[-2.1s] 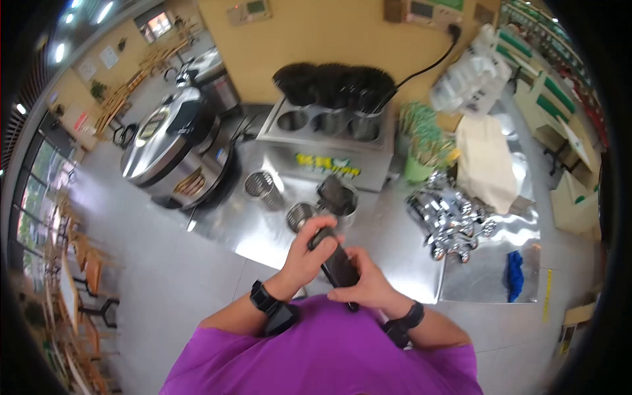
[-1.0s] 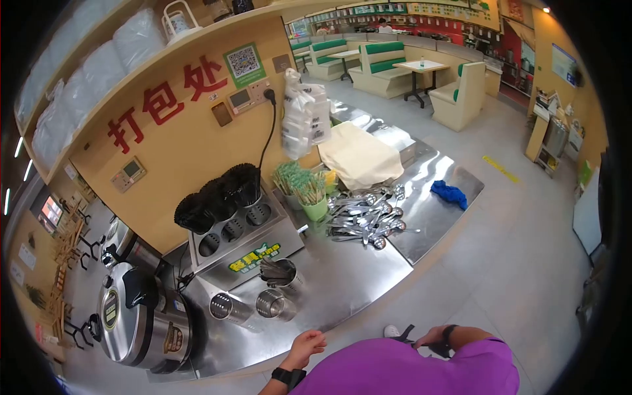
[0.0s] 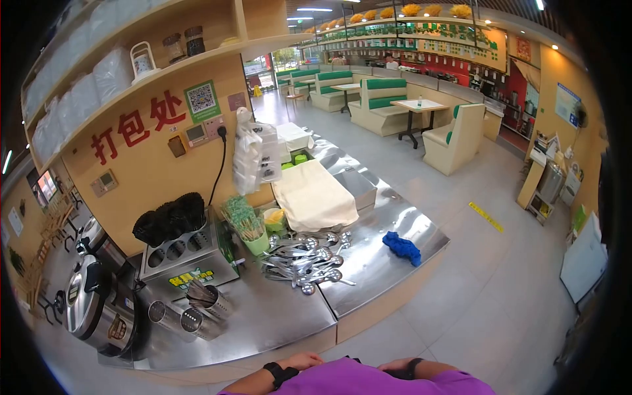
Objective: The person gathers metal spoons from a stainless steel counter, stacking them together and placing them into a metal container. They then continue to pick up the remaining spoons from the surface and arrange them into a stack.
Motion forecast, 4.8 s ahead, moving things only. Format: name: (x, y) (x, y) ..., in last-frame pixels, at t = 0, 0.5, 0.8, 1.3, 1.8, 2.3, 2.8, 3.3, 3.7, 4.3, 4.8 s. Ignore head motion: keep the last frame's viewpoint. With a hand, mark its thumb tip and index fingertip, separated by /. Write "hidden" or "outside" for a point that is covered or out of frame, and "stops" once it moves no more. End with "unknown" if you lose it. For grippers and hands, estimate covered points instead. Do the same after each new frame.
left hand: (323, 366)/(325, 366) (328, 372)/(330, 375) (318, 372)/(321, 371) (311, 341)/(310, 338) (299, 289)/(293, 281) (311, 270)/(301, 264) (314, 262)/(310, 253) (311, 266)/(311, 263) (309, 277)/(306, 272) (308, 274)/(308, 272) (302, 267)/(303, 263)
right hand: (378, 372)/(376, 378) (369, 370)/(370, 374) (372, 371)/(373, 371) (366, 344)/(368, 347) (340, 293)/(345, 288) stops

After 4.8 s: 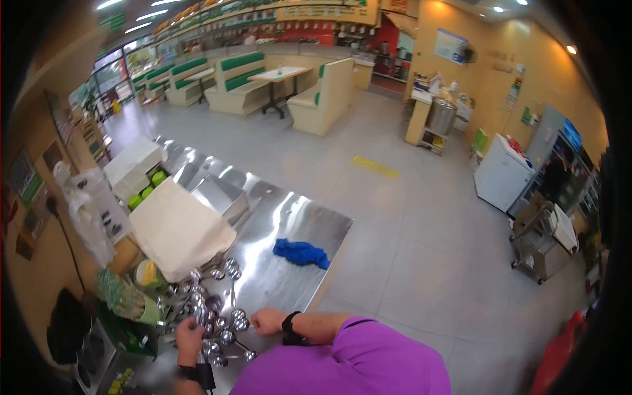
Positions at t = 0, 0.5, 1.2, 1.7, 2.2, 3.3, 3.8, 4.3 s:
stack of metal spoons: (199, 312) (222, 329) (235, 335) (237, 336) (239, 334) (205, 333) (220, 323) (216, 330)
left hand: (201, 329)/(200, 324) (223, 331)/(221, 328) (237, 337)/(238, 334) (226, 332)/(235, 333) (244, 336)/(244, 329) (216, 335)/(213, 331) (229, 335)/(222, 322) (219, 334)/(211, 320)
right hand: (260, 331)/(259, 326) (228, 342)/(233, 342) (241, 346)/(243, 349) (232, 337)/(237, 343) (227, 326)/(228, 339) (223, 346)/(222, 336) (214, 359)/(185, 313) (208, 315)/(196, 300)

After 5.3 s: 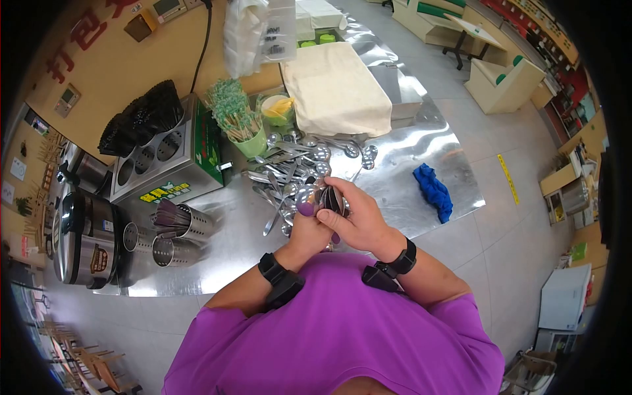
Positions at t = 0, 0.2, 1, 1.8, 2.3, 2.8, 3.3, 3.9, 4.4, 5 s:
stack of metal spoons: (324, 201) (323, 202) (334, 199) (335, 202) (341, 214) (336, 183) (362, 206) (362, 205) (365, 173) (344, 196)
left hand: (343, 213)/(338, 192) (344, 215)/(343, 199) (339, 220)/(338, 200) (351, 229)/(352, 206) (361, 221)/(358, 208) (343, 184)/(343, 176) (299, 218)/(308, 201) (299, 197)/(301, 194) (277, 173)/(282, 167) (307, 194)/(320, 197)
right hand: (320, 218)/(329, 179) (319, 215)/(328, 178) (329, 207)/(332, 173) (322, 220)/(317, 187) (328, 207)/(335, 197) (330, 219)/(329, 210) (354, 228)/(351, 225) (354, 226)/(352, 223) (353, 207)/(349, 192) (336, 234)/(327, 217)

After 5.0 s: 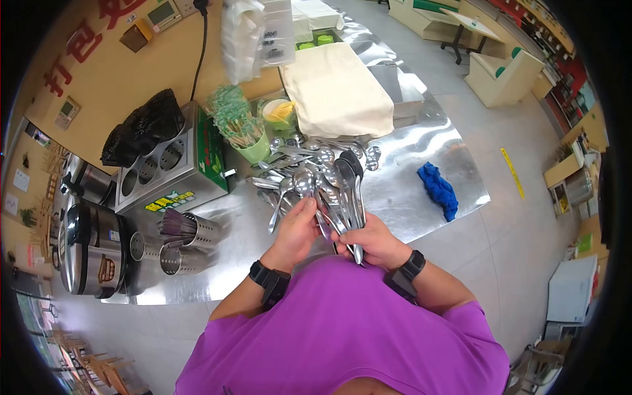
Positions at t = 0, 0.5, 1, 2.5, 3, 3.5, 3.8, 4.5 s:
stack of metal spoons: (350, 200) (353, 199) (350, 204) (341, 208) (340, 207) (347, 209) (347, 214) (353, 233)
left hand: (312, 200)/(325, 202) (328, 209)/(333, 208) (318, 200)/(316, 195) (345, 216)/(340, 198) (355, 222)/(353, 201) (362, 222)/(364, 201) (360, 245)/(364, 215) (364, 253)/(375, 230)
right hand: (343, 238)/(333, 222) (344, 237)/(337, 213) (346, 243)/(345, 227) (341, 248)/(341, 240) (340, 252)/(341, 244) (353, 230)/(351, 170) (342, 227)/(345, 195) (407, 160)/(409, 171)

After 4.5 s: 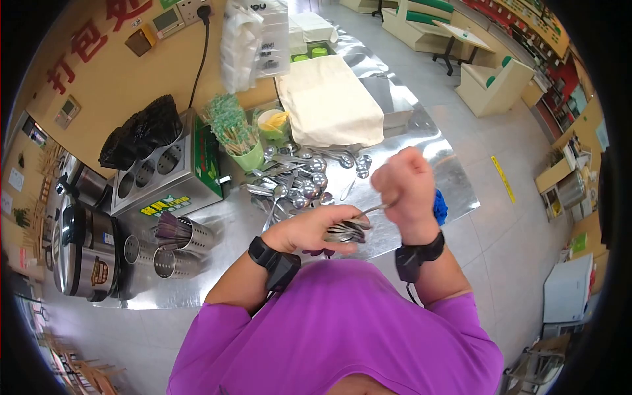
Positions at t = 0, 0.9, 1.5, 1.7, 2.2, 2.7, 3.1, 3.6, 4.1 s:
stack of metal spoons: (344, 230) (341, 211) (333, 210) (330, 212) (334, 229) (329, 238) (341, 220) (344, 211) (333, 214)
left hand: (355, 250)/(365, 229) (349, 234)/(351, 217) (343, 230)/(341, 204) (342, 234)/(344, 206) (327, 262)/(346, 234) (325, 260)/(338, 226) (348, 224)/(349, 201) (345, 221)/(350, 202) (346, 218)/(345, 194)
right hand: (393, 160)/(395, 170) (328, 219)/(328, 202) (337, 222)/(340, 191) (339, 225)/(341, 195) (342, 243)/(329, 205) (331, 259)/(312, 230) (337, 223)/(337, 206) (331, 207)/(335, 201) (329, 204)/(340, 185)

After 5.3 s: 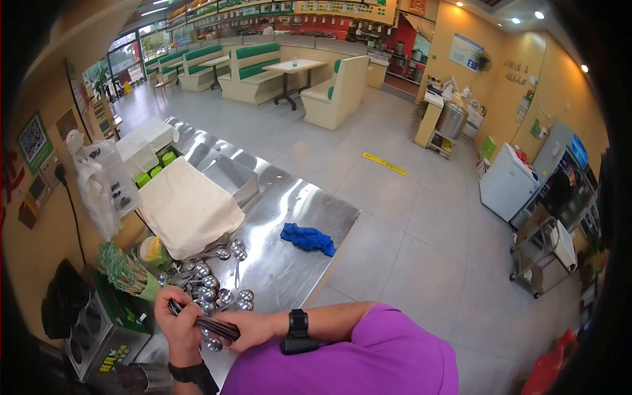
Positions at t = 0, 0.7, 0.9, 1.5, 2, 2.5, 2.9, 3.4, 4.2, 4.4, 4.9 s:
stack of metal spoons: (204, 321) (193, 337) (159, 359) (143, 371) (134, 377) (129, 374) stops
small bunch of metal spoons: hidden hidden hidden (203, 332) (203, 332) (203, 332) (203, 332) (206, 333) (158, 327) (189, 325) (203, 315)
left hand: (192, 306)/(179, 298) (219, 336)/(214, 330) (180, 356)/(174, 354) (127, 387)/(126, 386) (135, 372)/(132, 364) (126, 369)/(110, 360) (156, 341)/(150, 332) (196, 330)/(197, 328) (163, 330)/(163, 329) (189, 335)/(187, 333) (199, 325)/(197, 322)
right hand: (233, 348)/(219, 335) (226, 363)/(220, 358) (240, 307)/(234, 290) (274, 265)/(283, 254) stops

